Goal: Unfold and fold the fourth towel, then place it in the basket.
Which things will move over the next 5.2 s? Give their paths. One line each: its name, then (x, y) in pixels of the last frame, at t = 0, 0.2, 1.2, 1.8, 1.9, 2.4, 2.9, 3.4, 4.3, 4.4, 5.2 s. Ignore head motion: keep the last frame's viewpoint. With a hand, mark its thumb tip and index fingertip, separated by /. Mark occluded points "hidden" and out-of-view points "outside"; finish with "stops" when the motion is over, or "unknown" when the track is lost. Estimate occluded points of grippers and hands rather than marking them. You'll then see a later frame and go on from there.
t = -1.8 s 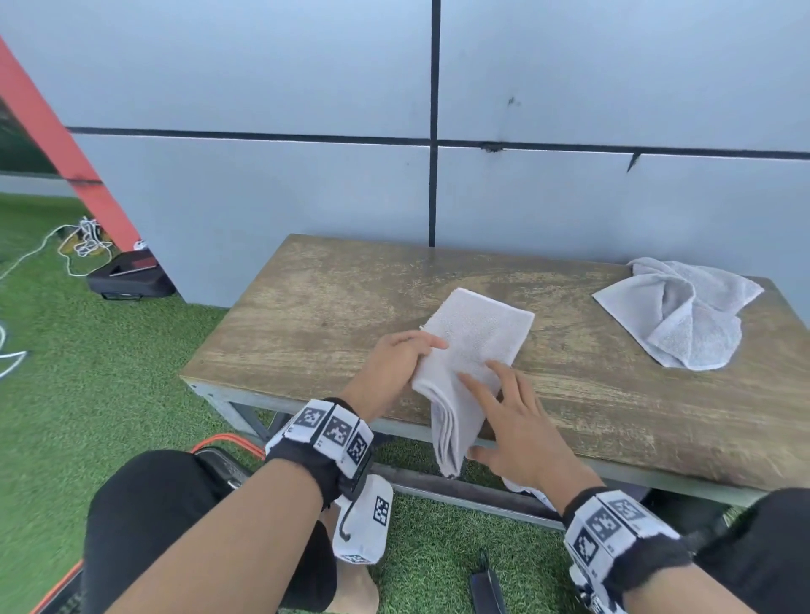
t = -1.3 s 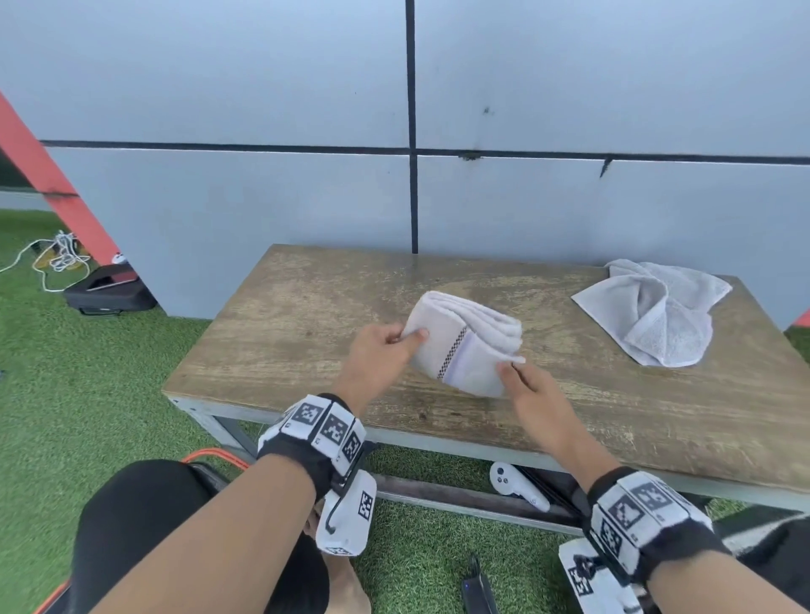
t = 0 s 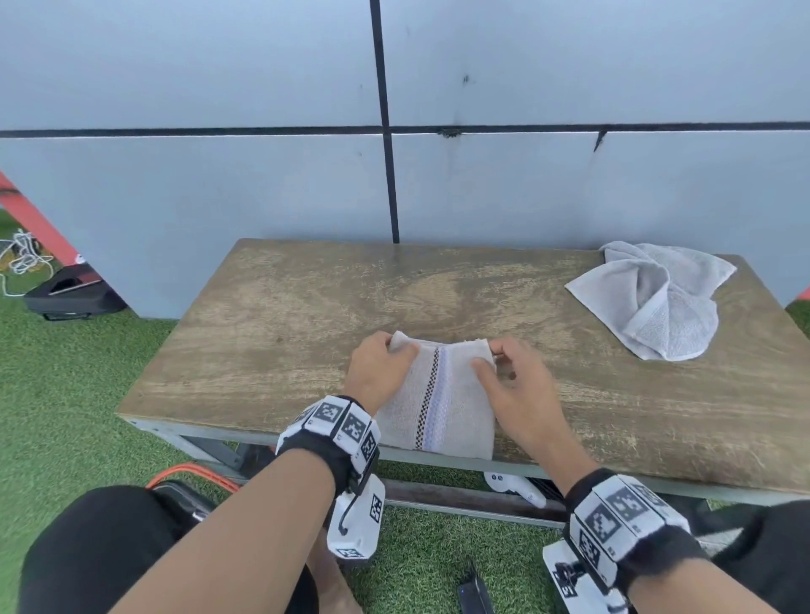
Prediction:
white towel with checkered stripe: (438, 396) (439, 391) (446, 392) (452, 387) (452, 387) (447, 382) (436, 384) (429, 384) (103, 354) outside (156, 581)
left hand: (414, 339)/(404, 348) (416, 333)/(404, 348) (453, 361)/(447, 355) (424, 333)/(401, 313) (417, 344)/(398, 322) (402, 336)/(390, 324) (420, 352)/(399, 317) (421, 384)/(382, 349) (165, 336)/(174, 313) (53, 359)/(67, 337) (140, 612)/outside
right hand: (477, 359)/(478, 361) (476, 351)/(478, 358) (492, 356)/(489, 360) (490, 348)/(501, 331) (490, 354)/(503, 331) (480, 340)/(492, 320) (454, 374)/(478, 358) (449, 400)/(456, 361) (242, 333)/(261, 305) (161, 336)/(182, 292) (165, 551)/(139, 528)

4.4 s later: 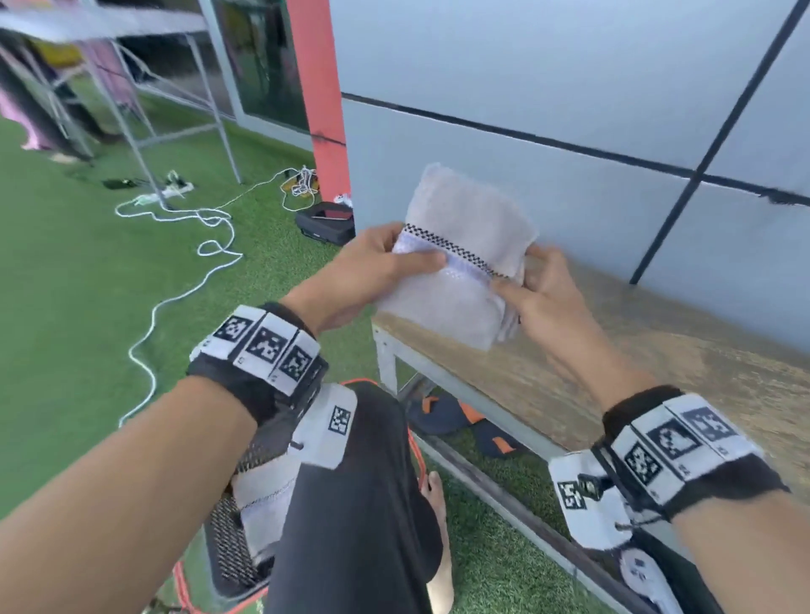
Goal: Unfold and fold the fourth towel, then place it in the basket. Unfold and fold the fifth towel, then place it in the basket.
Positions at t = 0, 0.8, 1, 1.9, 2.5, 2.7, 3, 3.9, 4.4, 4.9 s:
white towel with checkered stripe: (457, 256) (330, 452) (329, 459) (338, 439) hidden hidden hidden hidden hidden hidden
white towel with checkered stripe: outside outside outside outside outside outside outside outside outside (785, 433)
left hand: (448, 263)/(445, 252) (312, 466)/(305, 464) (323, 468)/(322, 470) (411, 297)/(409, 307) outside outside outside outside (662, 320)/(643, 302) (667, 443)/(660, 435)
right hand: (497, 279)/(520, 253) (345, 435)/(334, 408) (353, 443)/(344, 434) (453, 312)/(450, 319) outside outside outside outside (790, 517)/(780, 504) outside

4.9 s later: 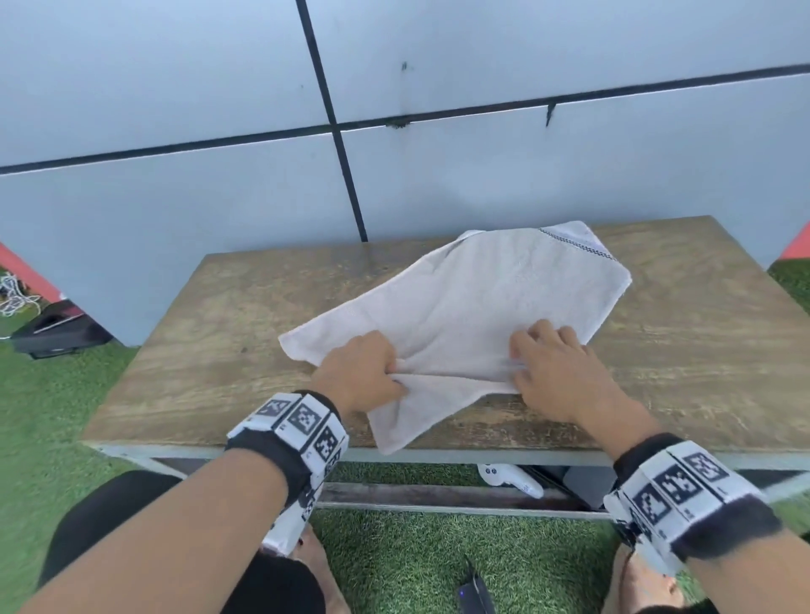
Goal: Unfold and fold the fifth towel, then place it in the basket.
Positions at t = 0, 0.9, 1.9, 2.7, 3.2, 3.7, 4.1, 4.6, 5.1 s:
white towel with checkered stripe: (462, 319) (442, 318) (410, 341) (428, 331) (388, 357) (366, 378) (381, 371) (422, 156) (429, 118)
left hand: (399, 381)/(389, 379) (470, 379)/(466, 360) (523, 377)/(492, 322) (426, 325)/(445, 312) (328, 333)/(326, 338) (352, 400)/(345, 406) (384, 370)/(346, 377) (347, 99)/(335, 126) (335, 33)/(343, 54)
right hand: (521, 369)/(517, 355) (481, 352)/(485, 347) (513, 293)/(502, 273) (546, 268)/(540, 269) (530, 314)/(515, 306) (420, 374)/(413, 375) (400, 370)/(399, 379) (503, 72)/(508, 75) outside/(530, 1)

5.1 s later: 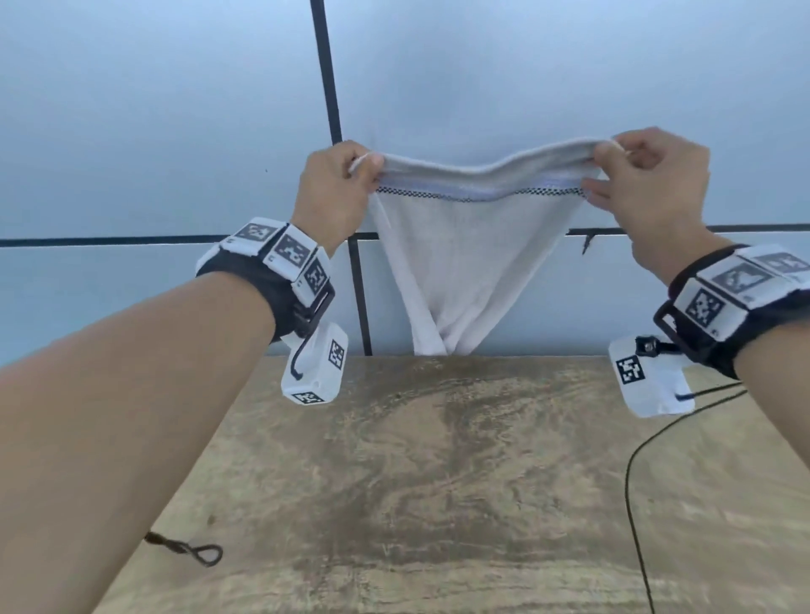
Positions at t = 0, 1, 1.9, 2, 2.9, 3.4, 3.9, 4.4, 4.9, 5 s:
white towel with checkered stripe: (468, 247) (537, 252) (519, 454) (531, 475) outside (494, 505) (491, 522) (507, 604) (504, 572) (504, 569)
left hand: (376, 158)/(381, 178) (445, 142)/(452, 150) (374, 464)/(347, 479) (370, 469)/(338, 492) (360, 495)/(374, 505) (396, 366)/(389, 378) (396, 410)/(388, 416) (508, 551)/(504, 514) (505, 494)/(510, 489) (503, 495)/(510, 495)
right hand: (601, 147)/(599, 152) (736, 141)/(733, 144) (706, 476)/(736, 509) (741, 506)/(774, 545) (680, 517)/(686, 535) (584, 376)/(599, 389) (559, 421)/(571, 431) (538, 537)/(555, 548) (539, 481)/(531, 459) (527, 489)/(516, 473)

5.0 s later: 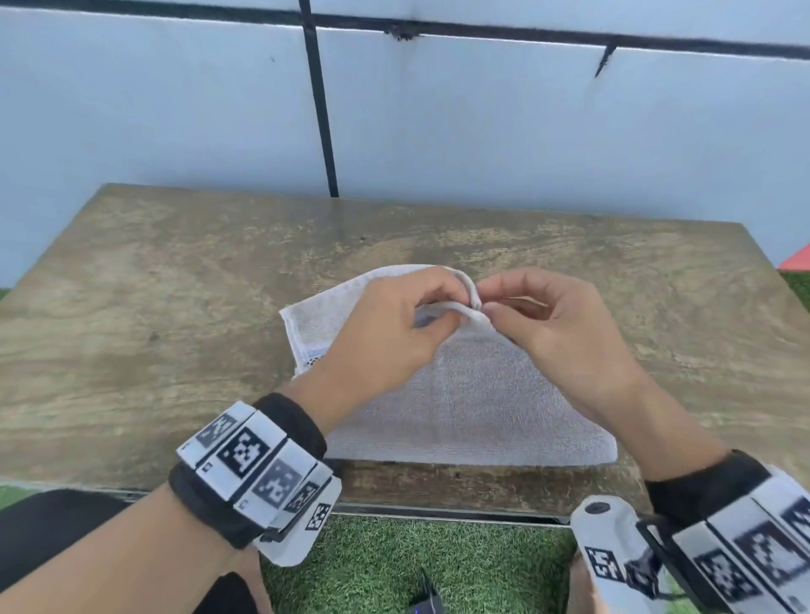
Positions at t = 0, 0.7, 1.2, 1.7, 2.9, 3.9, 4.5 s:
white towel with checkered stripe: (453, 380) (446, 378) (449, 379) (450, 379) (452, 384) (545, 439) (456, 381)
left hand: (461, 315)/(469, 313) (445, 293)/(455, 303) (460, 285)/(464, 287) (458, 284)/(460, 289) (473, 315)/(460, 318) (393, 353)/(367, 338) (239, 248)/(217, 301)
right hand: (488, 309)/(478, 292) (487, 283)/(468, 277) (488, 286)/(477, 277) (484, 287)/(479, 286) (486, 294)/(480, 301) (797, 59)/(784, 97) outside

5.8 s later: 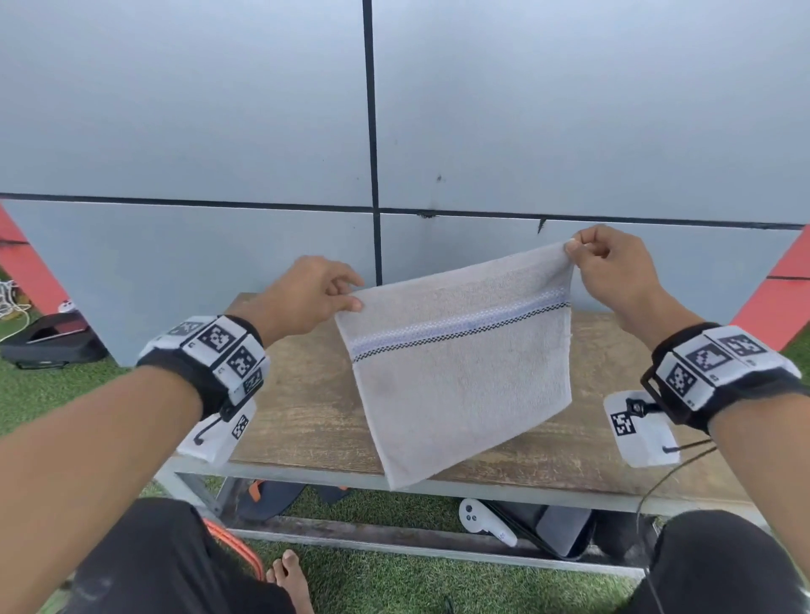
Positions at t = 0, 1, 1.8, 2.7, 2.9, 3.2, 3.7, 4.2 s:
white towel with checkered stripe: (462, 361) (424, 440) (426, 430) (426, 435) (437, 385) (446, 369) (441, 415) (444, 417)
left hand: (361, 308)/(362, 293) (331, 419)/(329, 416) (352, 384)/(348, 388) (348, 388)/(343, 390) (354, 347)/(352, 346) (354, 380)/(355, 374) (359, 432)/(337, 448) (349, 439)/(332, 443)
right hand: (569, 242)/(567, 248) (533, 409)/(536, 422) (510, 391)/(516, 394) (511, 395)/(511, 388) (529, 351)/(531, 352) (547, 377)/(547, 373) (544, 436)/(554, 451) (555, 450)/(566, 454)

